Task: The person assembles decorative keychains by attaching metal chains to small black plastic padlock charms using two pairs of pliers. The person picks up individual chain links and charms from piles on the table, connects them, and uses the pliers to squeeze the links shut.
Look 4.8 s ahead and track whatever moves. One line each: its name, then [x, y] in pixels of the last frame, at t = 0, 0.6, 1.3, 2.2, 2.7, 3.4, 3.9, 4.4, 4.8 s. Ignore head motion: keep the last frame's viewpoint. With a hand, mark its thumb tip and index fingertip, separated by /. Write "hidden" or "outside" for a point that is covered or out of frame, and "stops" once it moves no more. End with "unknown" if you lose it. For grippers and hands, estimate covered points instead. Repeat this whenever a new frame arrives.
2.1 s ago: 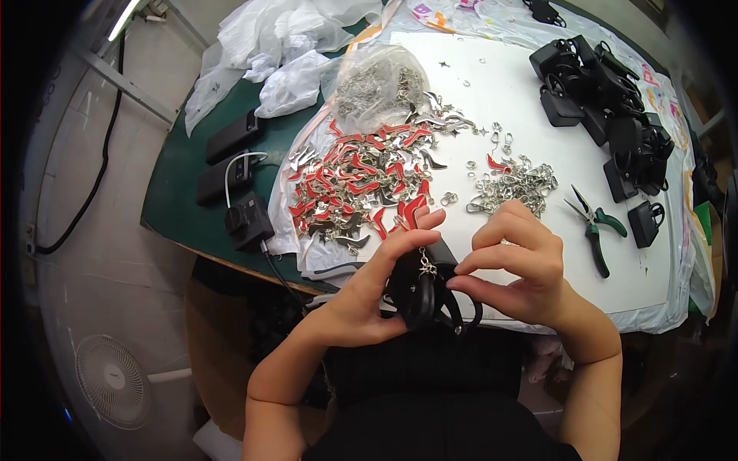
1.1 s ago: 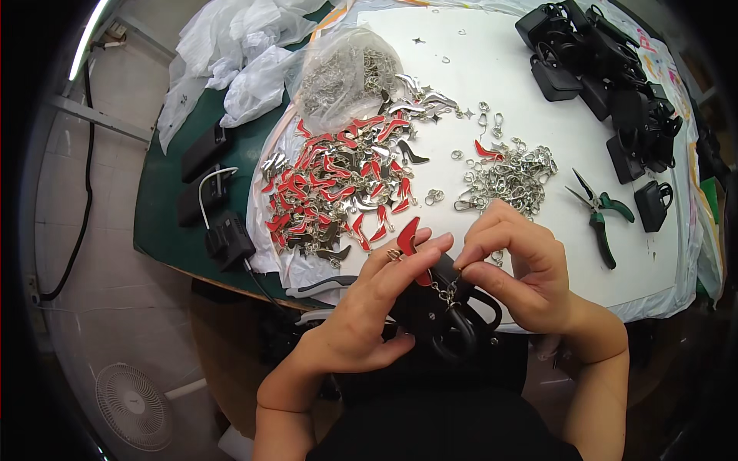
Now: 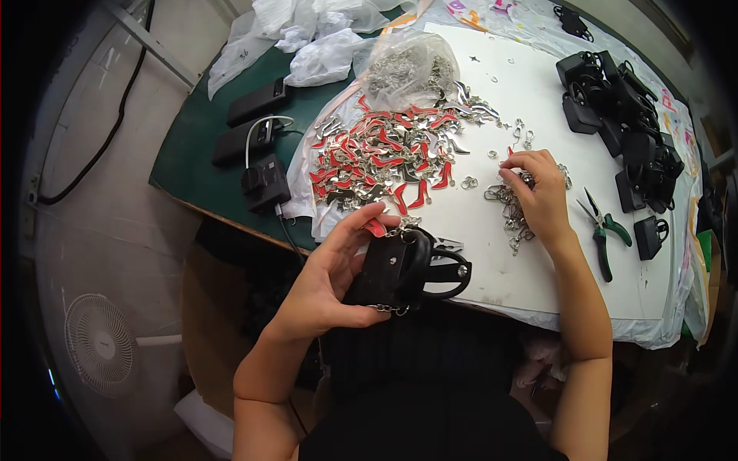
black mini handbag with red shoe charm: [392, 272] [249, 315] hidden hidden hidden hidden hidden hidden hidden
black mini handbag charm: [580, 115] [580, 115] [580, 115] [580, 115] [580, 115] [586, 115] [576, 134] [523, 179] [497, 191]
silver keychain clasp: hidden hidden hidden [486, 178] [490, 187] [580, 163] [603, 172] hidden hidden
small silver jump ring: hidden [512, 166] [516, 175] [503, 188] [508, 184] [584, 154] [611, 152] [554, 192] [522, 202]
left hand: [387, 316]/[378, 200] [248, 334]/[234, 310] [467, 197]/[475, 178] [478, 183]/[467, 171] [477, 197]/[478, 185] [582, 128]/[563, 97] [560, 168]/[556, 107] [483, 221]/[509, 133] [460, 235]/[481, 150]
right hand: [504, 173]/[507, 169] [519, 175]/[516, 169] [524, 180]/[519, 176] [510, 192]/[506, 190] [513, 186]/[510, 186] [579, 162]/[584, 159] [615, 156]/[614, 151] [557, 201]/[565, 194] [521, 217]/[527, 204]

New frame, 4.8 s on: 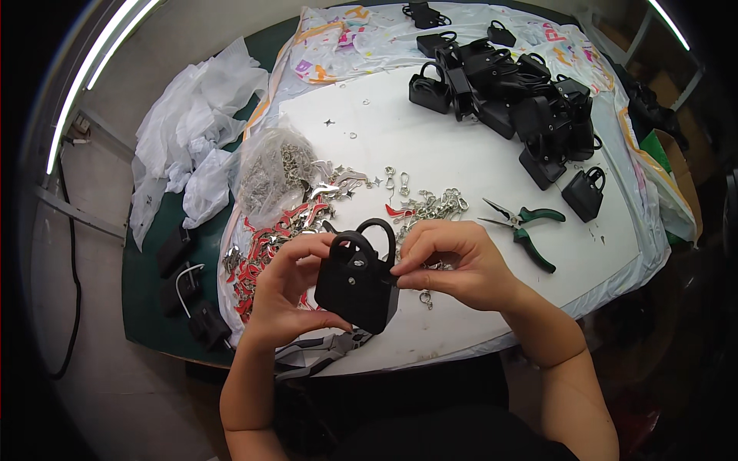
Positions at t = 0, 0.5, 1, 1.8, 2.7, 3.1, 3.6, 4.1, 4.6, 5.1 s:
black mini handbag charm: [356, 289] [348, 297] [342, 304] [339, 346] [373, 345] [372, 342] [382, 341] [369, 347] [356, 345] [356, 345]
gray-handled combination pliers: [326, 347] [326, 347] [326, 347] [326, 347] [328, 374] [334, 367] [320, 363] [310, 367] [303, 369] [303, 364]
green-handled needle-nose pliers: [521, 225] [521, 225] [521, 225] [521, 225] [521, 225] [521, 225] [527, 221] [472, 349] [455, 353] [460, 346]
silver keychain clasp: hidden hidden hidden hidden hidden hidden [404, 356] [385, 362] hidden hidden
small silver jump ring: [393, 278] [385, 272] [389, 284] [385, 326] [404, 357] [400, 355] [396, 358] [386, 363] [376, 363] [379, 357]
left hand: [351, 331]/[331, 254] [357, 345]/[315, 266] [357, 339]/[313, 288] [358, 370]/[313, 341] [319, 397]/[298, 381] [313, 389]/[296, 372] [307, 380]/[284, 365] [297, 380]/[287, 349] [294, 386]/[284, 348] [290, 380]/[279, 341]
right hand: [400, 291]/[397, 279] [388, 281]/[382, 267] [387, 297]/[392, 282] [394, 324]/[393, 316] [407, 356]/[407, 348] [404, 358]/[405, 349] [532, 253]/[540, 201] [487, 363]/[477, 305] [468, 371]/[463, 319] [468, 376]/[461, 320]

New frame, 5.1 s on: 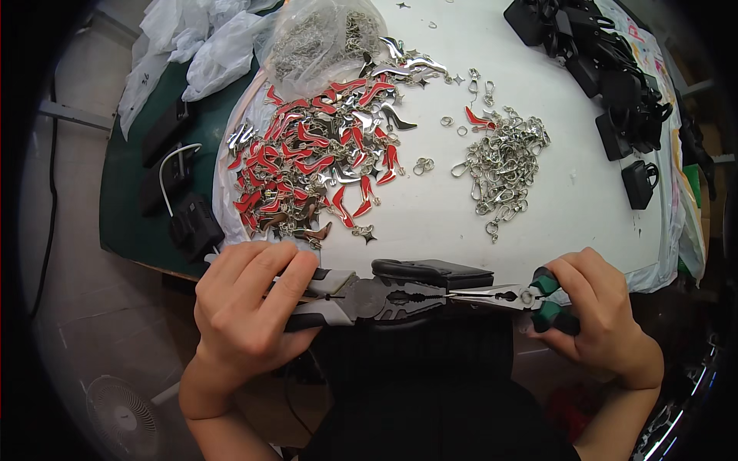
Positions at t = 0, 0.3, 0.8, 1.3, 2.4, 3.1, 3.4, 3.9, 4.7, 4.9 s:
black mini handbag charm: [436, 278] [451, 278] [427, 290] [463, 258] [472, 244] stops
gray-handled combination pliers: [347, 297] [334, 292] [385, 269] stops
green-handled needle-nose pliers: [532, 297] [542, 300] [529, 296] [591, 171] [596, 176] stops
high-heel shoe charm with star: [399, 121] [399, 121] [399, 121] [399, 121] [399, 121] [408, 105] [431, 98] [482, 139] [481, 144] [481, 146]
small silver jump ring: [447, 296] [462, 299] hidden hidden hidden hidden hidden hidden hidden hidden
small silver jump ring: hidden hidden hidden hidden hidden [485, 167] [483, 167] [474, 173] [486, 177] [499, 176]
left hand: [307, 311]/[308, 257] [332, 317]/[308, 269] [409, 318]/[399, 245] [428, 282]/[470, 227] [492, 318]/[508, 305] [397, 127]/[393, 118] [430, 84]/[429, 93] [479, 115]/[486, 116] [464, 112]/[478, 120] [449, 109]/[469, 120]
right hand: [526, 334]/[548, 269] [540, 330]/[563, 268] [534, 316]/[550, 257] [568, 184]/[580, 150] [465, 162]/[471, 158] [493, 172]/[486, 164] [492, 172]/[487, 164] [482, 181]/[478, 170] [494, 183]/[493, 171] [509, 183]/[506, 171]

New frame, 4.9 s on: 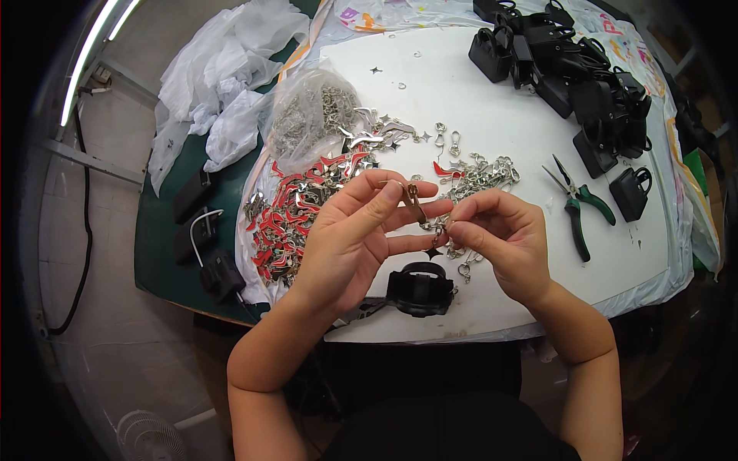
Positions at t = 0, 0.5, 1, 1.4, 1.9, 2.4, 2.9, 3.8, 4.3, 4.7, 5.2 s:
black mini handbag charm: [420, 288] [420, 288] [441, 287] [420, 315] [424, 325] [424, 328] [425, 332] [418, 293] [431, 298] [416, 290] [429, 298]
small silver jump ring: [445, 225] [469, 211] [449, 283] [449, 311] [438, 304] [437, 307] [441, 312] [444, 329] [449, 333] [449, 327] [463, 328]
left hand: [384, 180]/[407, 183] [383, 214]/[382, 196] [431, 314]/[424, 295] [418, 292]/[408, 259] [434, 315]/[426, 287] [433, 314]/[422, 286] [436, 326]/[428, 302] [431, 333]/[432, 326] [439, 333]/[437, 322] [429, 331]/[436, 327] [447, 348]/[447, 333]
right hand: [454, 230]/[453, 219] [472, 216]/[474, 211] [455, 282]/[454, 272] [450, 319]/[451, 312] [442, 309]/[442, 292] [439, 309]/[437, 292] [449, 325]/[445, 312] [454, 334]/[458, 323] [444, 335]/[454, 332] [457, 337]/[463, 326] [465, 330]/[471, 322]

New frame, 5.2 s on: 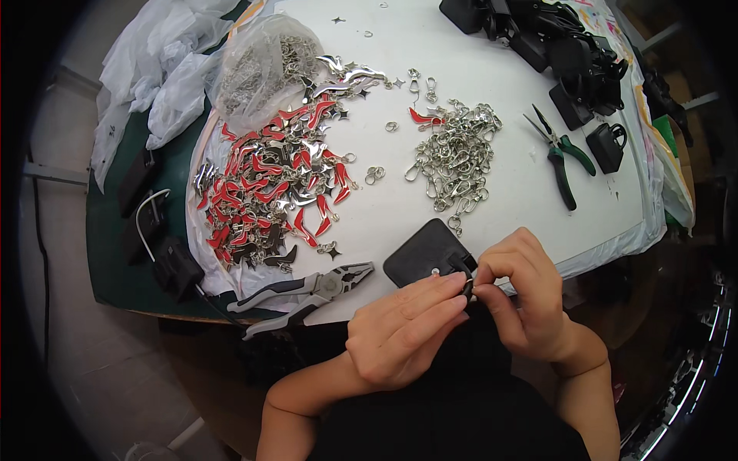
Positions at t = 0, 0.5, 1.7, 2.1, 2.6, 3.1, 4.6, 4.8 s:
black mini handbag charm: [429, 258] [440, 267] [445, 270] [429, 261] [404, 267] [393, 272] [441, 236] [437, 234]
gray-handled combination pliers: [314, 289] [313, 289] [367, 319] [335, 302] [320, 310] [316, 318] [328, 296] [334, 280]
green-handled needle-nose pliers: [557, 148] [557, 148] [557, 148] [562, 152] [523, 291] [511, 299] [550, 261] [546, 262]
high-heel shoe charm with star: hidden hidden hidden [460, 264] [441, 277] [437, 276] [490, 233] [489, 230]
small silver jump ring: [472, 288] [465, 296] [463, 323] [431, 297] [418, 306] [419, 311] [473, 265] [467, 269]
left hand: [453, 313]/[459, 295] [314, 312]/[289, 303] [319, 342]/[307, 319] [293, 321]/[288, 280] [287, 323]/[279, 284] [290, 330]/[283, 284] [337, 311]/[302, 281] [363, 309]/[324, 274]
right hand: [472, 291]/[482, 280] [470, 298]/[481, 284] [473, 318]/[483, 292] [564, 172]/[582, 139] [528, 314]/[540, 243] [507, 327]/[526, 261] [545, 297]/[562, 233] [542, 298]/[560, 233]

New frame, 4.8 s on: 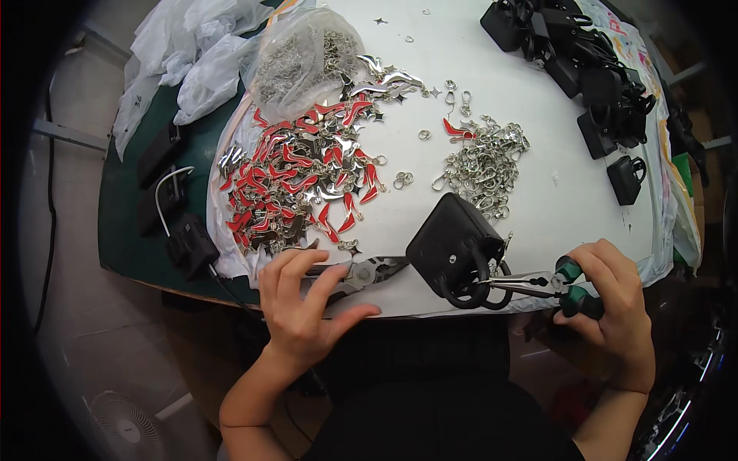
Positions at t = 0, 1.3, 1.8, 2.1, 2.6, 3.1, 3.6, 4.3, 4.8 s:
black mini handbag charm: [454, 244] [426, 273] [251, 379] [218, 383] hidden hidden hidden hidden hidden
green-handled needle-nose pliers: [556, 284] [568, 182] stops
high-heel shoe charm with star: [505, 245] [457, 231] [324, 343] hidden hidden hidden hidden hidden hidden
small silver jump ring: hidden [425, 134] [425, 134] [425, 134] [425, 134] [427, 133] [429, 132] [490, 181] [481, 196]
left hand: [373, 309]/[340, 271] [404, 256]/[401, 236] [220, 381]/[225, 349] [216, 406]/[209, 381] [340, 278]/[345, 239] [431, 129]/[433, 113] [424, 137]/[422, 124] [457, 195]/[458, 195] [443, 222]/[445, 209]
right hand: [547, 317]/[572, 257] [489, 267]/[487, 229] [649, 416]/[630, 445] [622, 423]/[602, 450] [616, 425]/[598, 443] [611, 425]/[594, 434] [625, 403]/[609, 407] [471, 205]/[472, 189] [465, 212]/[456, 203]

